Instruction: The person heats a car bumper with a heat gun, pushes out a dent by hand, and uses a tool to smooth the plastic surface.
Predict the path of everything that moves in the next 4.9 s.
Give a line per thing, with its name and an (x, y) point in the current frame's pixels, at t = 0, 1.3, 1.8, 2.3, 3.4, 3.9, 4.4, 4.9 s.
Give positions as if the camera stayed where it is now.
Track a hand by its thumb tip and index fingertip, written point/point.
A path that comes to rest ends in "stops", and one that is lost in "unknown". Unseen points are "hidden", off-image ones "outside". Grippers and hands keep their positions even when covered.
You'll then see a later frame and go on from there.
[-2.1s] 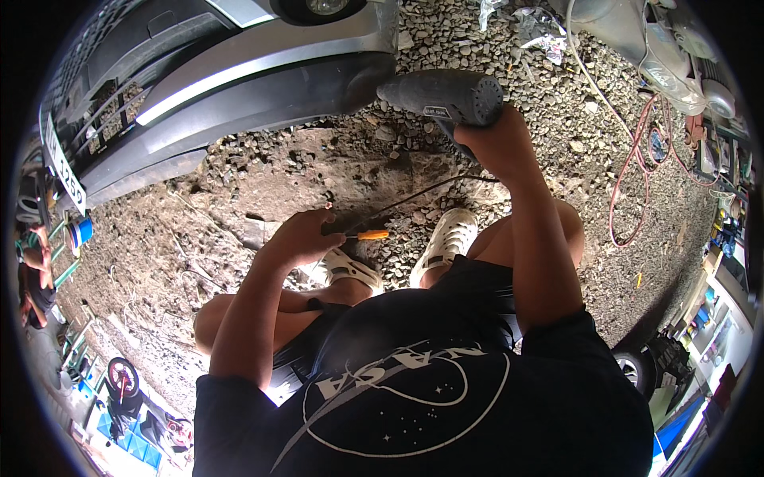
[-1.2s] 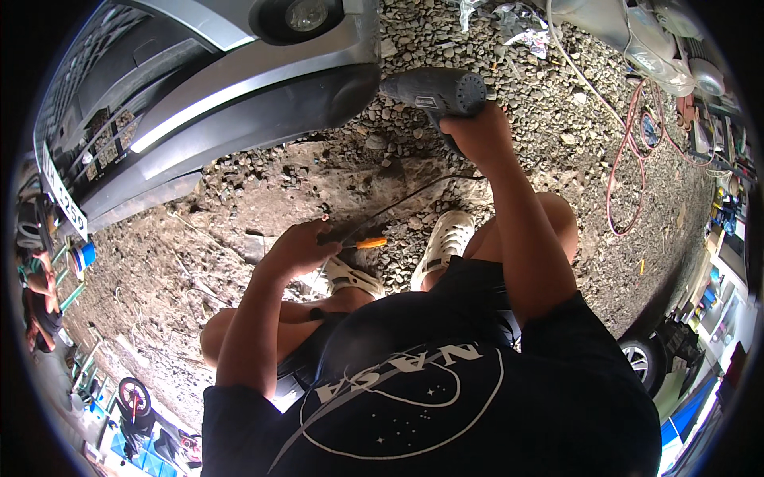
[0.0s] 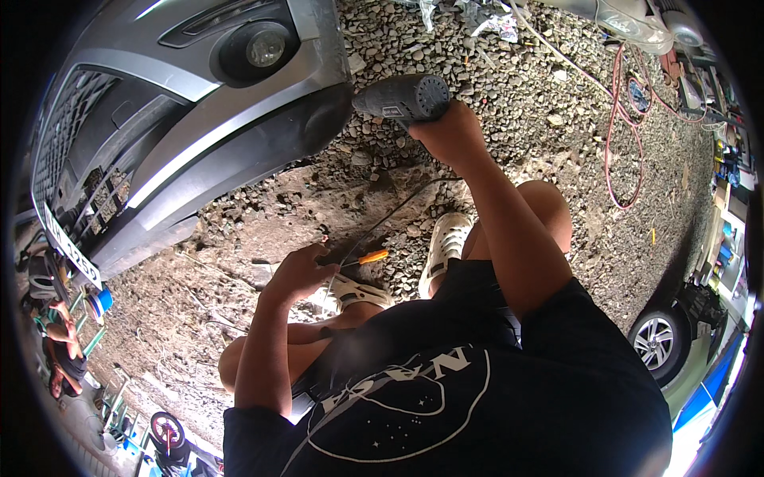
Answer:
black heat gun: (403, 99) (403, 97) (402, 96) (401, 97) (387, 113) (408, 91) (391, 105) (387, 117)
right hand: (415, 132)/(430, 123) (415, 133)/(430, 121) (410, 130)/(430, 121) (414, 133)/(429, 120) (406, 145)/(411, 128) (428, 126)/(427, 120) (415, 138)/(413, 125) (414, 149)/(407, 133)

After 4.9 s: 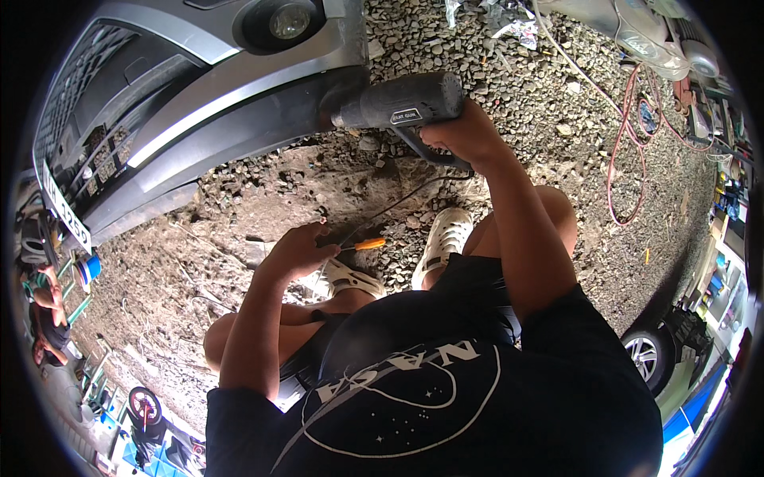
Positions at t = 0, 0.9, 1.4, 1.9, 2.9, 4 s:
black heat gun: (403, 103) (417, 96) (419, 94) (419, 92) stops
right hand: (426, 137)/(421, 121) (429, 127)/(433, 122) (429, 125)/(433, 120) stops

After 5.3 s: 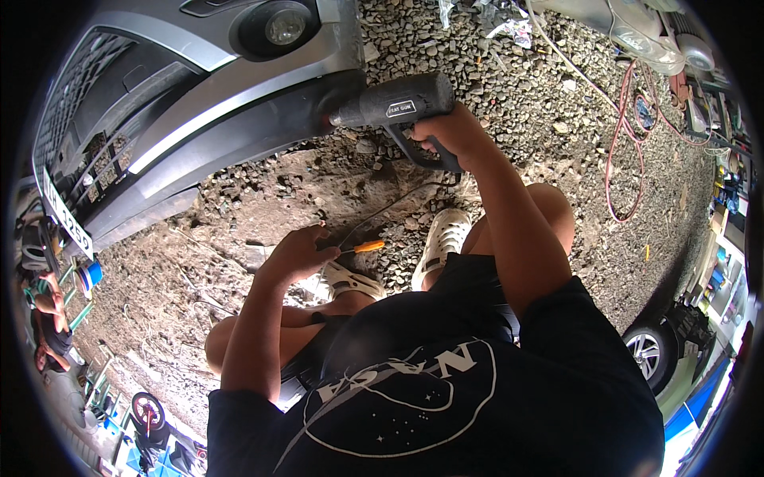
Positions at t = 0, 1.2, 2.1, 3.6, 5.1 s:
black heat gun: (399, 103) (431, 89) (498, 130) (461, 109) (447, 147)
silver and black car bumper: (190, 112) (190, 112) (190, 112) (190, 112) (174, 119)
left hand: (338, 254)/(323, 236) (353, 245)/(339, 238) (340, 133)/(326, 112) (302, 158)/(307, 138) (217, 228)/(255, 183)
right hand: (414, 134)/(413, 129) (453, 120)/(454, 113) (503, 164)/(504, 150) (462, 149)/(464, 140) (483, 182)/(478, 144)

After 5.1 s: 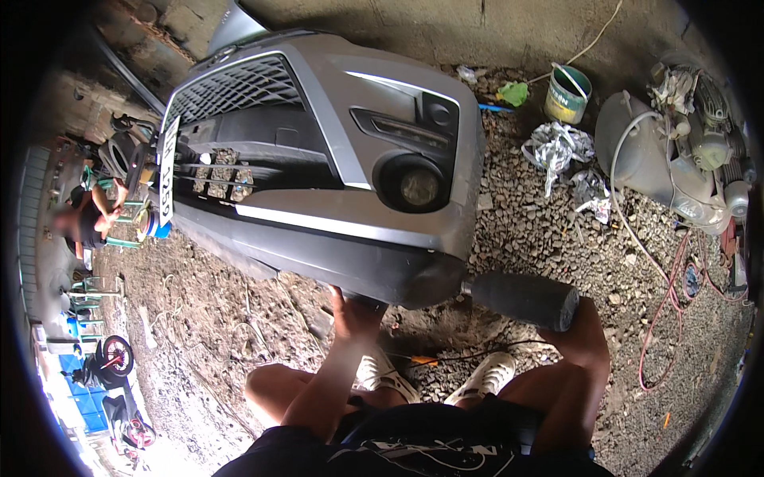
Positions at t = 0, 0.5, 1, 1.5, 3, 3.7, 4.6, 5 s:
right hand: (542, 330)/(547, 302) (539, 327)/(548, 304) (537, 330)/(546, 299) (543, 327)/(556, 287) (547, 330)/(555, 289) (542, 325)/(550, 295) stops

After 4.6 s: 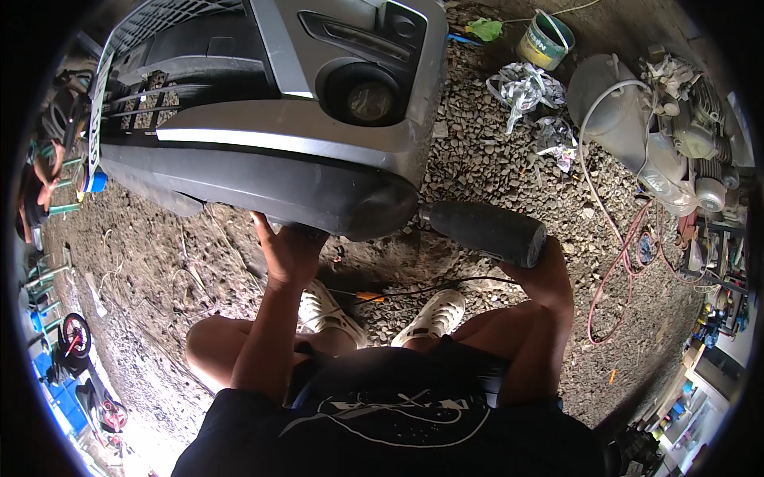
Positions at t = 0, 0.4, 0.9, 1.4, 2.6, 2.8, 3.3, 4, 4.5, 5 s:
right hand: (503, 262)/(508, 237) (500, 266)/(508, 234) (503, 264)/(510, 232) (504, 262)/(509, 232) (503, 262)/(509, 235) (502, 260)/(509, 233) (503, 263)/(510, 231) (503, 263)/(511, 233) (504, 263)/(514, 228) (506, 262)/(526, 221)

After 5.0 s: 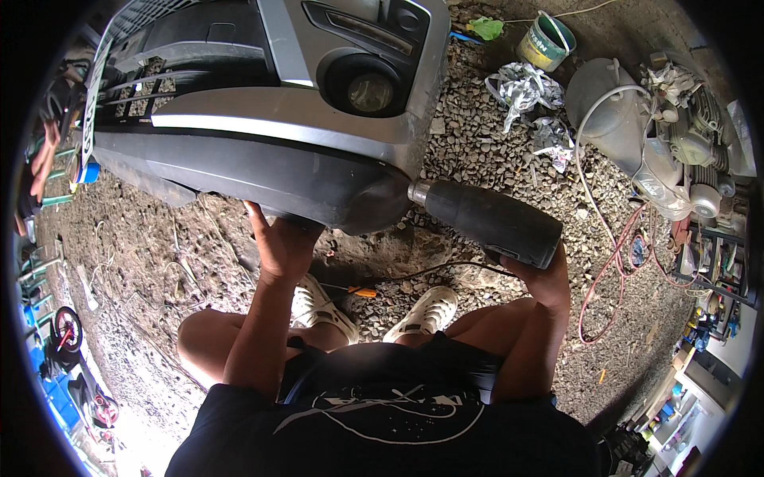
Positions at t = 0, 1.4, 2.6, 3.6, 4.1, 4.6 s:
black heat gun: (492, 222) (466, 231) (463, 234) (464, 230) (473, 223) (474, 225)
right hand: (501, 260)/(522, 219) (479, 272)/(501, 228) (480, 260)/(486, 238) (478, 263)/(486, 232) (486, 257)/(496, 231) (484, 262)/(496, 228)

